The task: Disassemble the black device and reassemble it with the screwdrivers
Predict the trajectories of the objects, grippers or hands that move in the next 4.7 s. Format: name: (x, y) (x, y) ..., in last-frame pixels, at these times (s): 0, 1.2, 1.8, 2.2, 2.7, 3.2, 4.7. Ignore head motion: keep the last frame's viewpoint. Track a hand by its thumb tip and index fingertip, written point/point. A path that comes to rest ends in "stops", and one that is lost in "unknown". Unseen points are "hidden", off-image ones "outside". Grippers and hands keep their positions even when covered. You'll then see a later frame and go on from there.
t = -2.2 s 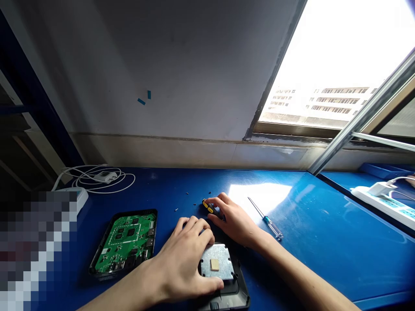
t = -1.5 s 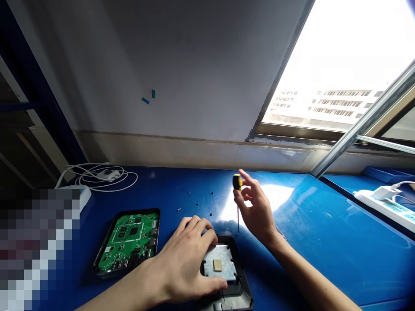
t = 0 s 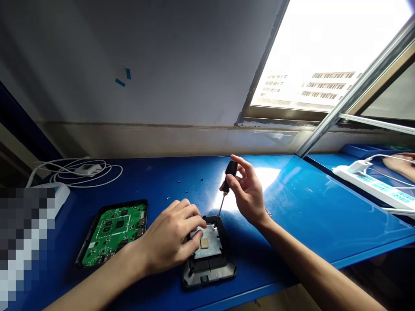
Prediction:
small black screw: (218, 217) (216, 230) stops
left hand: (199, 228)/(205, 232) (205, 237)/(215, 229) (208, 238)/(217, 233) (206, 234)/(213, 235) (208, 236)/(217, 232) (208, 233)/(215, 233) (208, 231)/(215, 232)
right hand: (227, 175)/(230, 157) (222, 178)/(224, 160) (221, 179)/(223, 160) (221, 179)/(223, 160) (220, 180)/(222, 161) (221, 180)/(222, 161) (224, 179)/(227, 161)

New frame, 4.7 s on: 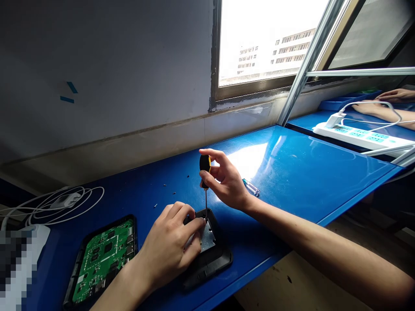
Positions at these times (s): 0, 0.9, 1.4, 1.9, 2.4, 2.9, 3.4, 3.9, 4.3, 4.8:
black and yellow screwdriver: (206, 179) (205, 180) (202, 185) (202, 189) (201, 195) (201, 190) (203, 195) (199, 193) (197, 196) (195, 198)
small black screw: (207, 220) (206, 220) (203, 223) (200, 224) (195, 223) (191, 225) (188, 225) stops
left hand: (198, 227)/(206, 226) (198, 229)/(206, 225) (201, 232)/(204, 229) (201, 237)/(202, 231) (204, 236)/(203, 230) (203, 236)/(202, 229) (204, 236)/(204, 229) (203, 237)/(202, 230) stops
right hand: (199, 172)/(198, 153) (199, 173)/(199, 153) (198, 184)/(194, 160) (207, 190)/(197, 166) (199, 197)/(191, 176) (202, 189)/(193, 167) (202, 196)/(194, 171) (210, 187)/(194, 167) (210, 190)/(192, 169) (207, 193)/(190, 177)

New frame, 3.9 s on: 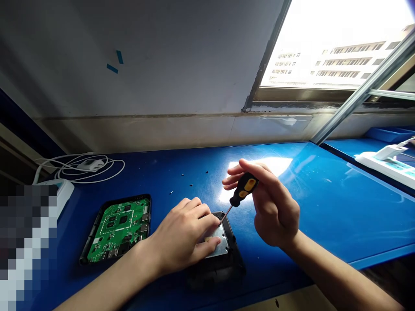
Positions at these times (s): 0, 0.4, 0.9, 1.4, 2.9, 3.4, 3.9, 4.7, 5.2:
black and yellow screwdriver: (239, 194) (238, 196) (234, 198) (236, 197) (231, 203) (233, 205) (231, 206) (228, 203) (229, 201)
small black screw: (220, 223) (219, 223) (218, 223) (213, 224) (207, 225) stops
right hand: (250, 191)/(243, 164) (251, 194)/(241, 167) (245, 196)/(237, 175) (255, 190)/(241, 171) (234, 206)/(235, 180) (235, 205)/(236, 185) (226, 211)/(230, 186) (245, 198)/(232, 179) (245, 197)/(232, 176)

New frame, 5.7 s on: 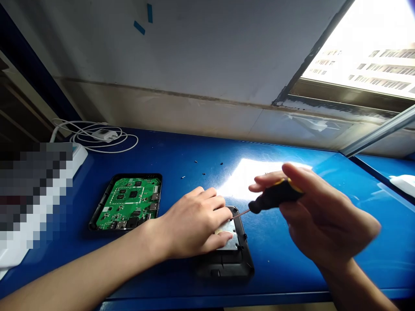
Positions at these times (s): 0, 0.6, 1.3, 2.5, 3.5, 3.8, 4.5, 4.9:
black and yellow screwdriver: (265, 200) (263, 205) (269, 203) (268, 189) (266, 166) (254, 175) (251, 176) (250, 176)
black device cover with metal plate: (224, 243) (224, 243) (222, 243) (222, 242) (220, 226) (218, 215) stops
small black screw: (221, 163) (221, 163) (221, 163) (221, 163) (234, 186) (234, 216) (231, 213) (230, 213)
left hand: (230, 237)/(224, 224) (230, 236)/(225, 224) (229, 234)/(225, 225) (229, 234)/(225, 227) (227, 263)/(221, 217) (225, 247)/(221, 204) (228, 248)/(225, 218) (228, 246)/(225, 218)
right hand: (275, 203)/(289, 168) (271, 206)/(283, 182) (268, 197)/(281, 177) (263, 186)/(283, 158) (279, 148)/(282, 142) (260, 155)/(257, 148) (253, 158)/(251, 150) (253, 158)/(251, 150)

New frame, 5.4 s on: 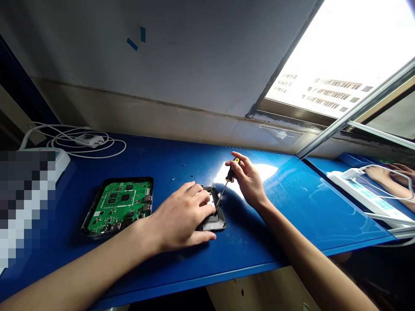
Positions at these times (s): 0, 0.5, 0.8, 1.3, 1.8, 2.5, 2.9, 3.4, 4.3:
black and yellow screwdriver: (231, 175) (231, 175) (234, 175) (235, 175) (239, 174) (237, 182) (233, 184) (228, 181) (234, 184)
right hand: (232, 161)/(230, 154) (234, 160)/(232, 152) (236, 160)/(235, 150) (236, 160)/(235, 150) (241, 163)/(242, 149) (243, 181)/(252, 154) (237, 179)/(239, 160) (240, 170)/(229, 156) (224, 174)/(236, 165)

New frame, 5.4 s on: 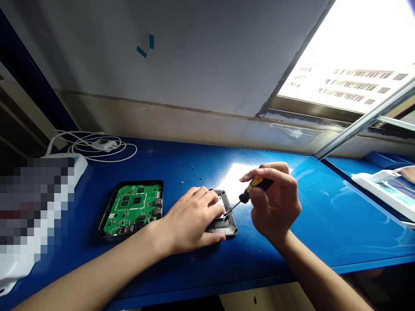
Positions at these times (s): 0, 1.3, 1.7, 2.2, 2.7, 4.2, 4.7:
black and yellow screwdriver: (250, 193) (246, 189) (245, 192) (246, 190) (245, 188) (242, 192) (240, 189)
right hand: (249, 184)/(253, 169) (249, 180)/(254, 162) (254, 182)/(251, 166) (249, 182)/(250, 166) (239, 180)/(251, 158) (244, 184)/(242, 168) (243, 179)/(240, 165)

